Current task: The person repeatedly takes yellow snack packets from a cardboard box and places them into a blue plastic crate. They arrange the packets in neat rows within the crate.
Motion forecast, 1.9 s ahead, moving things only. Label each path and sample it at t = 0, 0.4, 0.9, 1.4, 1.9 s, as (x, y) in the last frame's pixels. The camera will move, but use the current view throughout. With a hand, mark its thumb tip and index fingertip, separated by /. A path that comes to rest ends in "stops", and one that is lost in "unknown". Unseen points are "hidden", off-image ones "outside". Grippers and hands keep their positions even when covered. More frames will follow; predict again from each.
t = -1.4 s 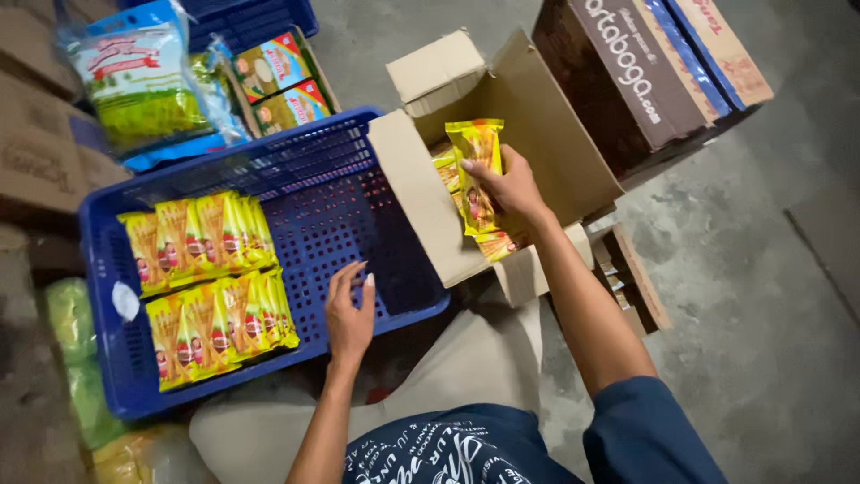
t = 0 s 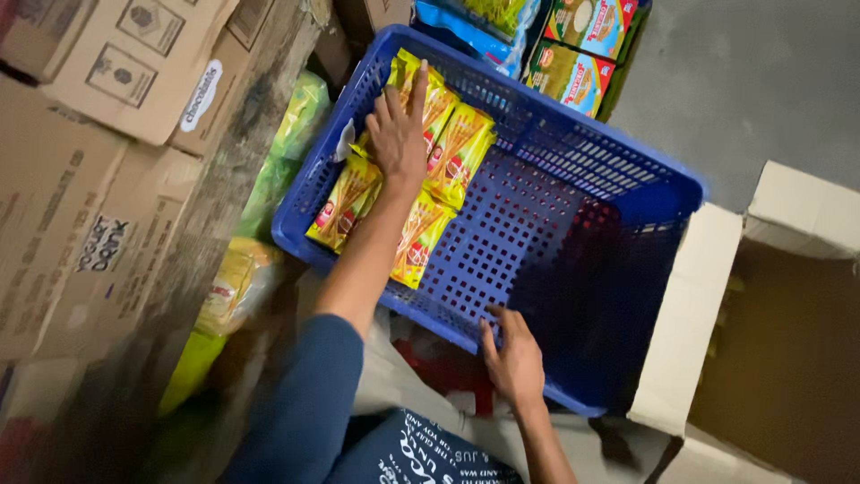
left hand: (403, 128)/(423, 67) (415, 111)/(405, 64) (453, 126)/(427, 81) (451, 128)/(431, 81) (443, 151)/(434, 113)

